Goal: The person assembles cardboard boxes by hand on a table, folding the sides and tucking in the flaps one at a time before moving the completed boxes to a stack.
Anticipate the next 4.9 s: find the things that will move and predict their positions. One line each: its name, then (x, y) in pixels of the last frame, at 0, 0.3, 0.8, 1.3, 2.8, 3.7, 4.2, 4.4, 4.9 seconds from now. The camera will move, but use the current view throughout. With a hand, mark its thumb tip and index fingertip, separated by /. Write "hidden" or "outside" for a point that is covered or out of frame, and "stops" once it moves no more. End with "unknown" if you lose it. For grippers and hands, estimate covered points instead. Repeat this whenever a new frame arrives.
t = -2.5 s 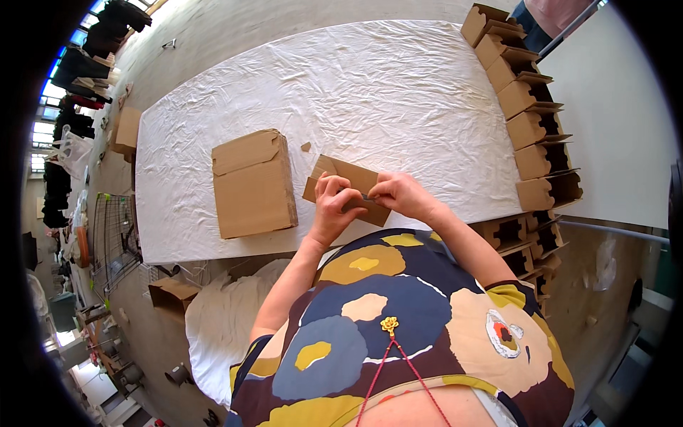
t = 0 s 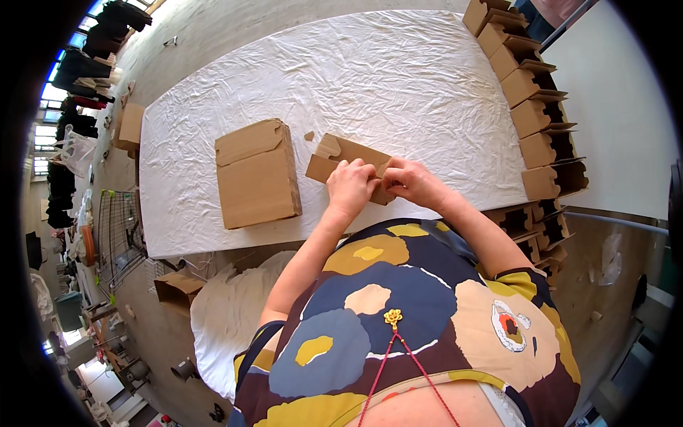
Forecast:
small brown cardboard box: (352, 170) (351, 169) (359, 168) (359, 169) (363, 155) (367, 162) stops
left hand: (375, 180)/(370, 178) (375, 182)/(370, 179) (348, 172)/(330, 145) (335, 162)/(316, 146) (311, 163)/(317, 153) (324, 158)/(320, 154) (326, 164)/(318, 148) (337, 168)/(324, 149) (330, 169)/(315, 149)
right hand: (391, 190)/(389, 186) (388, 191)/(385, 185) (392, 172)/(406, 142) (380, 184)/(405, 150) (412, 149)/(409, 143) (408, 167)/(406, 143) (405, 167)/(403, 146) (404, 168)/(402, 147) (399, 163)/(404, 145)

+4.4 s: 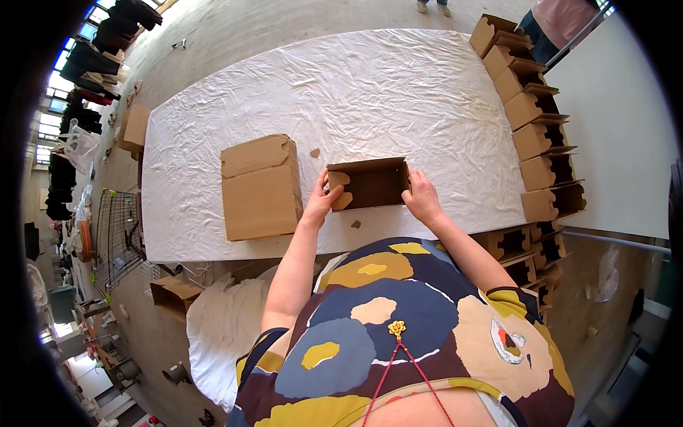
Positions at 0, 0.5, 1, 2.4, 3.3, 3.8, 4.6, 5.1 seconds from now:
left hand: (342, 186)/(329, 167) (335, 187)/(321, 167) (351, 215)/(346, 197) (346, 183)/(333, 157) (325, 188)/(318, 178) (335, 201)/(326, 180) (339, 193)/(332, 164) (340, 193)/(329, 165)
right hand: (408, 190)/(406, 169) (403, 184)/(409, 167) (408, 177)/(404, 170) (389, 188)/(396, 173) (400, 169)/(406, 158) (392, 168)/(393, 176) (374, 186)/(380, 150) (365, 172)/(370, 164)

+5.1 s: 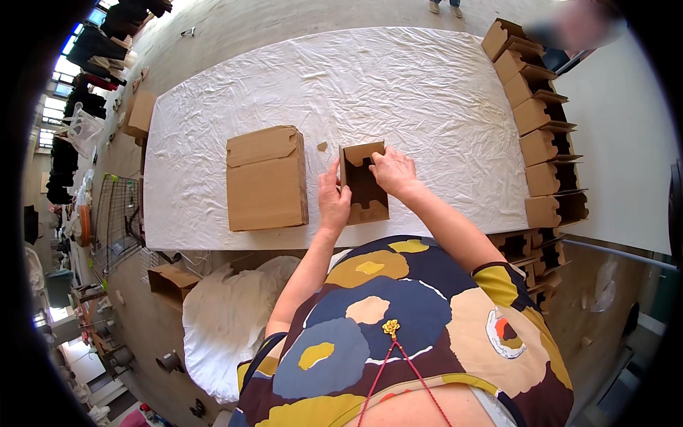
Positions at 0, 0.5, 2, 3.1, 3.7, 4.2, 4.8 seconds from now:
small brown cardboard box: (364, 183) (368, 183) (364, 182) (379, 195) (378, 192) stops
left hand: (347, 187)/(338, 159) (353, 188)/(344, 158) (365, 192)/(361, 165) (365, 168)/(370, 155) (364, 154)/(370, 149) (363, 159)/(366, 141) (364, 151)/(366, 140)
right hand: (372, 168)/(377, 160) (376, 170)/(381, 163) (380, 166)/(389, 158) (406, 203)/(407, 191) (404, 200)/(405, 186) (413, 206)/(414, 195) (402, 195)/(405, 193)

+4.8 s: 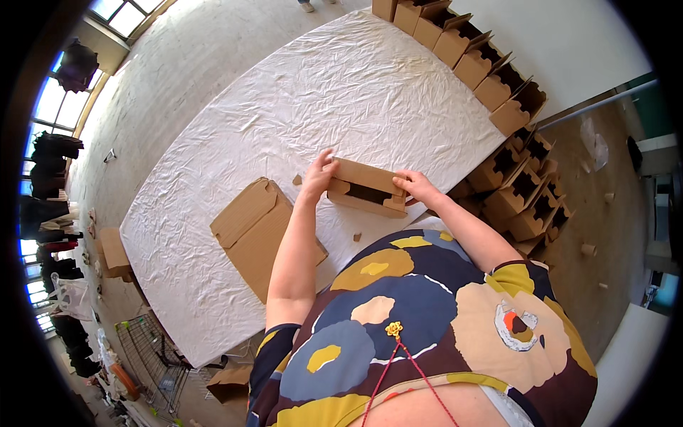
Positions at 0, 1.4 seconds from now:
left hand: (337, 162)/(332, 152) (338, 162)/(315, 158)
right hand: (393, 179)/(392, 176) (389, 181)/(378, 170)

